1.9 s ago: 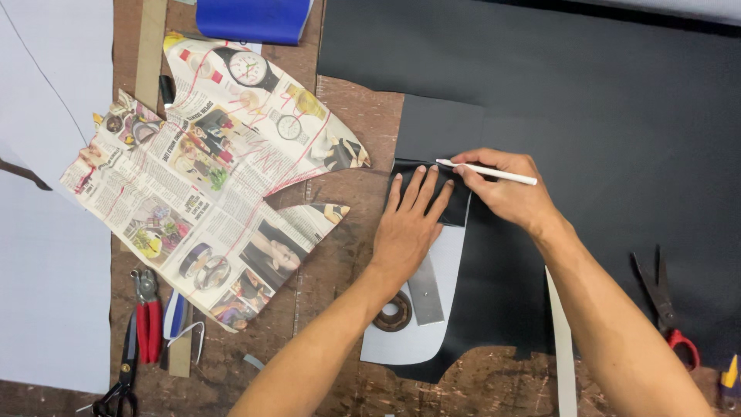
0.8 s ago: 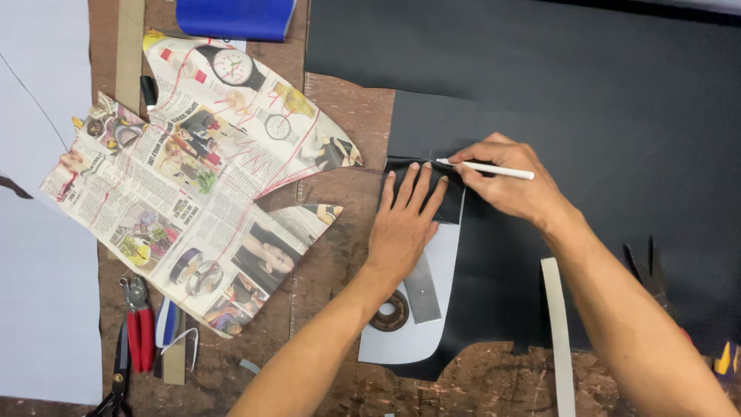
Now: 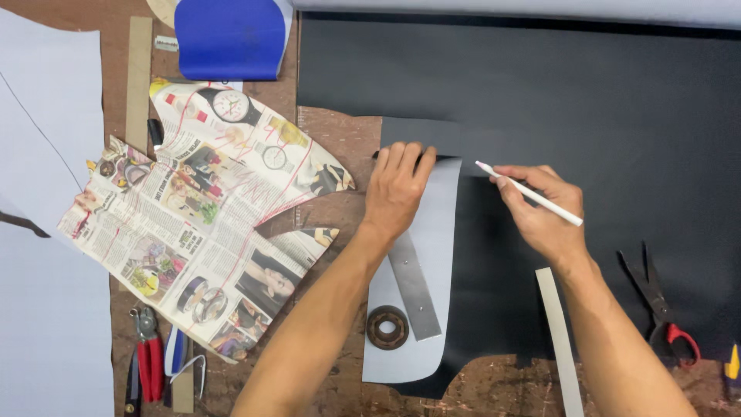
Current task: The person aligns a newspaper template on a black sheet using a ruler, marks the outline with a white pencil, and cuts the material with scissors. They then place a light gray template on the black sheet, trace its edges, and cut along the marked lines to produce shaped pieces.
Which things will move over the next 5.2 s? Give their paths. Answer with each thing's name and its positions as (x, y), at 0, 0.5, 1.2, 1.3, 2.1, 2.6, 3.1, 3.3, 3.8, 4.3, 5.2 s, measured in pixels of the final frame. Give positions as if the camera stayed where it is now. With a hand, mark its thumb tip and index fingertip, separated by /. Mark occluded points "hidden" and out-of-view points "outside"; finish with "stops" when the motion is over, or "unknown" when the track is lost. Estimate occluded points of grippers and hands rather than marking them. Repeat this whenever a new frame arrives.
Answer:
white pencil: (529, 193) (498, 178) (470, 151) (471, 150) (471, 151) (465, 149) (472, 159) (470, 160) (466, 155) (495, 203) (485, 391)
light gray template with black reverse: (421, 257) (421, 258) (419, 257) (420, 255) (420, 258) (420, 260) (418, 263) (418, 263) (418, 264) (417, 261) (368, 314)
left hand: (419, 172)/(429, 150) (431, 186)/(425, 153) (433, 187)/(429, 149) (434, 188)/(429, 149) (435, 190)/(429, 152) (435, 190)/(430, 152) (442, 197)/(428, 160) (443, 199)/(428, 162) (443, 198)/(428, 162) (424, 182)/(427, 164) (285, 369)/(288, 361)
right hand: (501, 180)/(497, 168) (473, 168)/(472, 153) (446, 152)/(443, 138) (447, 153)/(444, 139) (448, 155)/(443, 145) (443, 155)/(439, 146) (450, 156)/(447, 145) (447, 156)/(445, 145) (445, 154)/(442, 145) (471, 197)/(467, 183) (461, 385)/(474, 370)

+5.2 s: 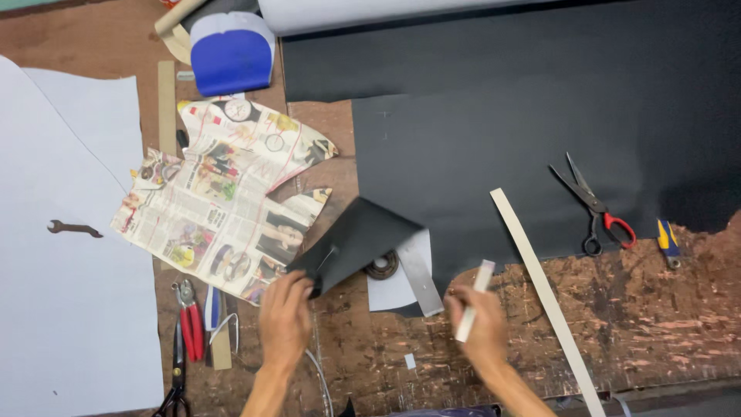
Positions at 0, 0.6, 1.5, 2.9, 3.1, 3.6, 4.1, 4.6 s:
white pencil: (475, 301) (510, 304) (390, 210) (407, 170) (409, 227) (528, 241) (470, 304) (543, 317)
light gray template with black reverse: (365, 241) (341, 286) (323, 274) (323, 274) (323, 274) (326, 288) (330, 280) (395, 213)
long beige strip: (546, 297) (492, 255) (385, 195) (388, 196) (381, 191) (488, 180) (507, 189) (507, 189)
short metal ruler: (418, 278) (418, 278) (418, 278) (418, 278) (418, 278) (418, 278) (432, 298) (499, 317)
left hand: (306, 289)/(307, 281) (261, 267)/(256, 244) (385, 174)/(378, 127) (385, 177)/(382, 128) (380, 174)/(368, 134) (340, 309)/(335, 275) (347, 299)/(356, 252) (393, 231)/(372, 204)
right hand: (454, 301)/(463, 288) (480, 296)/(494, 278) (373, 211)/(379, 193) (397, 158)/(398, 150) (386, 224)/(401, 209) (489, 245)/(514, 218) (453, 327)/(457, 290) (532, 343)/(524, 309)

